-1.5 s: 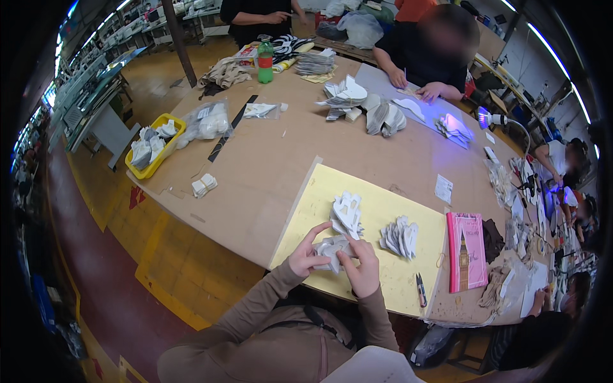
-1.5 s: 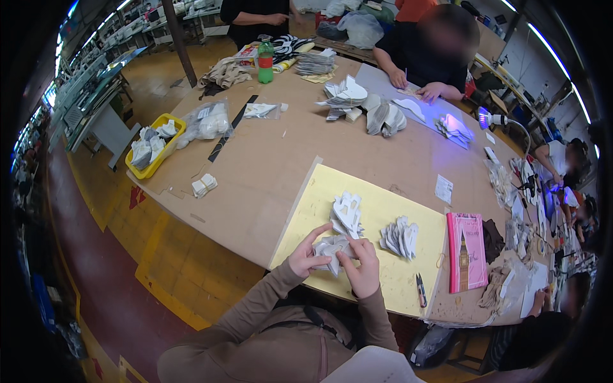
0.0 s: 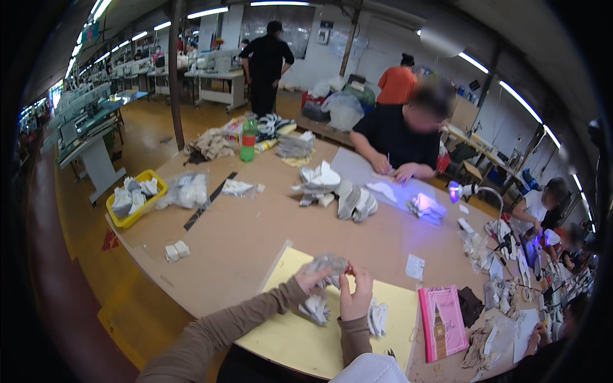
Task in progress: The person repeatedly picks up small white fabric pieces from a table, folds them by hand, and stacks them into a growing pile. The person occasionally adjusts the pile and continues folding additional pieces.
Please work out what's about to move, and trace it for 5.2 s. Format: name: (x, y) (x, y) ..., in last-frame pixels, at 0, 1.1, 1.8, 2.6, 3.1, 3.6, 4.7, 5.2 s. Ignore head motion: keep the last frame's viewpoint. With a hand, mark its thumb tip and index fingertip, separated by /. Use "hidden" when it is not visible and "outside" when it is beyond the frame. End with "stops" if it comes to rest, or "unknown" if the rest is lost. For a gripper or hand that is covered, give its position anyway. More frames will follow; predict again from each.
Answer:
small bunch of white fabric pieces: (328, 268) (324, 274) (309, 259) (296, 245) (308, 251) (301, 251) (325, 275) (327, 288)
white fabric cutout piece: hidden hidden (360, 276) (353, 280) (315, 290) (312, 289) hidden hidden
white fabric cutout pieces: hidden hidden hidden hidden hidden (387, 275) (369, 286) (347, 286)
left hand: (331, 273)/(337, 263) (327, 275)/(325, 274) (307, 262)/(312, 255) (293, 240)/(296, 235) (303, 249)/(313, 245) (306, 250)/(315, 242) (323, 270)/(330, 268) (327, 270)/(338, 276)
right hand: (343, 277)/(352, 264) (343, 281)/(352, 274) (371, 273)/(371, 270) (367, 272)/(368, 267) (327, 282)/(325, 278) (394, 272)/(396, 267) (379, 279)/(378, 274) (353, 283)/(352, 281)

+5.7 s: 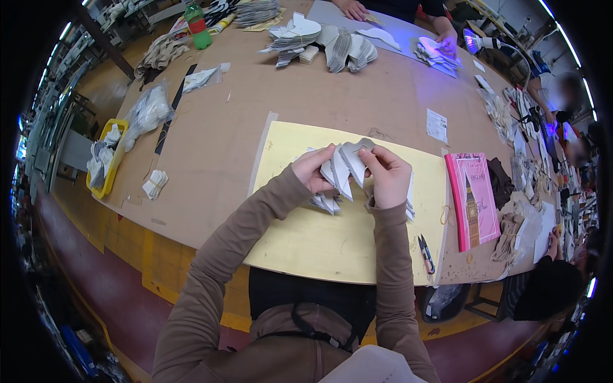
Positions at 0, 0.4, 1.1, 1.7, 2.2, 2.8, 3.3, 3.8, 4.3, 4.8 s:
stack of white and grey fabric pieces: (326, 203) (326, 203) (326, 203) (326, 203) (319, 188) (288, 198) (285, 236) (304, 236) (306, 235) (303, 243)
small bunch of white fabric pieces: (336, 170) (337, 171) (321, 154) (308, 143) (344, 171) hidden hidden hidden hidden hidden
white fabric cutout pieces: (355, 159) (360, 159) (365, 157) (405, 171) hidden hidden hidden hidden hidden hidden
left hand: (329, 144)/(347, 152) (332, 148)/(348, 148) (319, 135)/(333, 128) (304, 134)/(315, 122) (318, 160)/(321, 161) (302, 183)/(300, 166) (308, 222)/(300, 186) (328, 228)/(322, 185) (335, 225)/(326, 191) (330, 226)/(333, 195)
right hand: (362, 152)/(360, 150) (368, 152)/(365, 150) (375, 149)/(375, 142) (410, 164)/(409, 155) (350, 167)/(349, 153) (308, 197)/(306, 161) (307, 216)/(306, 180) (325, 227)/(332, 187) (327, 234)/(332, 192) (325, 229)/(331, 193)

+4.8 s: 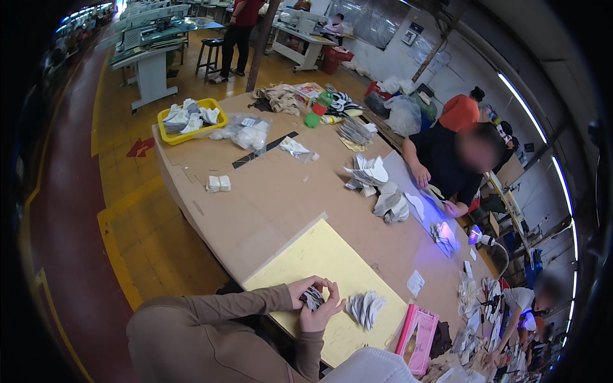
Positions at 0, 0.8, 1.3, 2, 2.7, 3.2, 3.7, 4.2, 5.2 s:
right hand: (309, 304)/(331, 284) (348, 303)/(351, 297) (302, 304)/(336, 289) (287, 301)/(328, 289) (301, 303)/(329, 288) (336, 314)/(340, 308) (316, 308)/(334, 294) (306, 310)/(328, 290) (302, 310)/(331, 289)

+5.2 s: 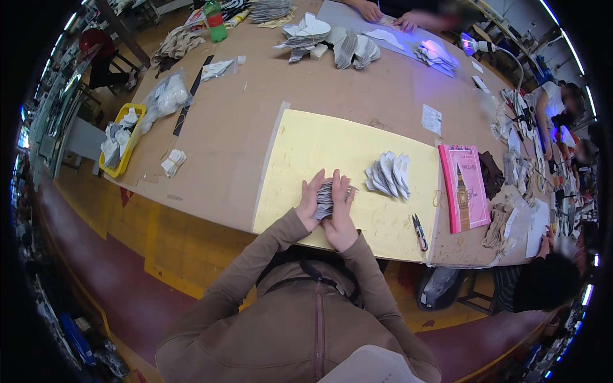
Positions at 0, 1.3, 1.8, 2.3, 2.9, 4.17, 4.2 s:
stack of white and grey fabric pieces: (325, 199) (316, 186) (306, 170) (286, 179) (299, 178) (357, 228) (355, 228)
thin rubber band: (436, 198) (437, 199) (452, 215) (447, 224) (447, 234) (348, 226) (346, 225)
left hand: (337, 212)/(324, 172) (306, 193)/(313, 176) (284, 175)/(313, 171) (282, 182)/(304, 180) (275, 182)/(310, 177) (342, 223)/(353, 219) (344, 225)/(354, 221)
right hand: (326, 215)/(340, 177) (434, 202)/(440, 196) (459, 215)/(458, 211) (453, 223)/(458, 216) (458, 227)/(467, 218) (342, 256)/(359, 210) (341, 256)/(354, 213)

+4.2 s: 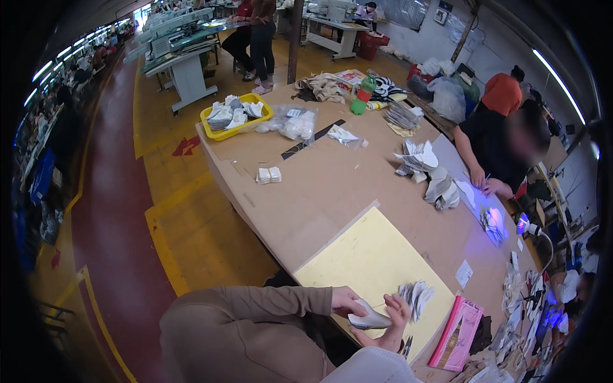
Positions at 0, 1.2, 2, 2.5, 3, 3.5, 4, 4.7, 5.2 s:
stack of white and grey fabric pieces: (370, 317) (382, 263) (368, 309) (370, 258) (375, 291) (366, 300) (373, 286) (363, 274) (358, 280)
thin rubber band: (380, 307) (367, 299) (387, 301) (380, 298) (373, 290) (369, 297) (371, 294) (362, 287) (360, 293)
left hand: (365, 310)/(371, 312) (365, 260)/(382, 275) (363, 303)/(367, 298) (352, 250)/(365, 260) (363, 281)/(371, 280) (360, 298)/(366, 289) (362, 276)/(369, 279) (350, 268)/(362, 276) (349, 274)/(358, 281)
right hand: (351, 329)/(388, 304) (353, 325)/(351, 327) (369, 324)/(397, 294) (392, 325)/(384, 335) (396, 306)/(401, 284) (351, 308)/(391, 291) (365, 299)/(383, 285) (362, 296)/(369, 294) (361, 302)/(367, 302)

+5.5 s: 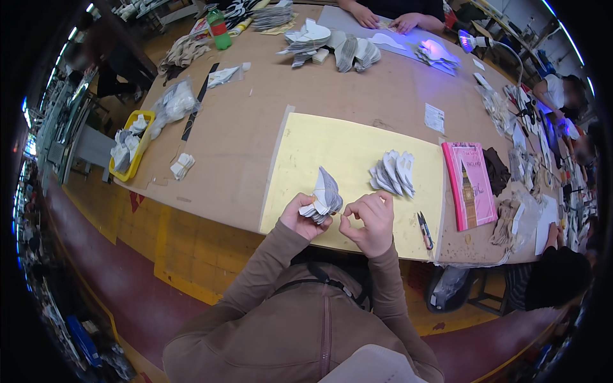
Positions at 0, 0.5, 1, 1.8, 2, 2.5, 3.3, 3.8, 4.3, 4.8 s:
stack of white and grey fabric pieces: (324, 197) (324, 199) (314, 190) (162, 140) (136, 131) hidden hidden hidden hidden hidden
fanned stack of white fabric pieces: (393, 173) (393, 173) (393, 173) (393, 173) (393, 173) (393, 173) (374, 172) (353, 202) (352, 208) (345, 209)
thin rubber band: (334, 214) (334, 214) (315, 203) hidden hidden hidden hidden hidden hidden hidden
left hand: (307, 196)/(324, 196) (308, 197)/(330, 201) (298, 190)/(327, 190) (158, 146)/(163, 142) (139, 133)/(132, 133) (188, 139)/(190, 131) (373, 166)/(365, 160) (353, 209)/(360, 184) (347, 213)/(352, 181) (347, 215)/(354, 190)
right hand: (347, 215)/(351, 215) (347, 215)/(354, 214) (349, 209)/(350, 205) (315, 221)/(312, 219) (313, 221)/(311, 219) (339, 215)/(338, 211) (378, 178)/(383, 160) (357, 213)/(379, 182) (355, 214)/(369, 186) (345, 218)/(356, 188)

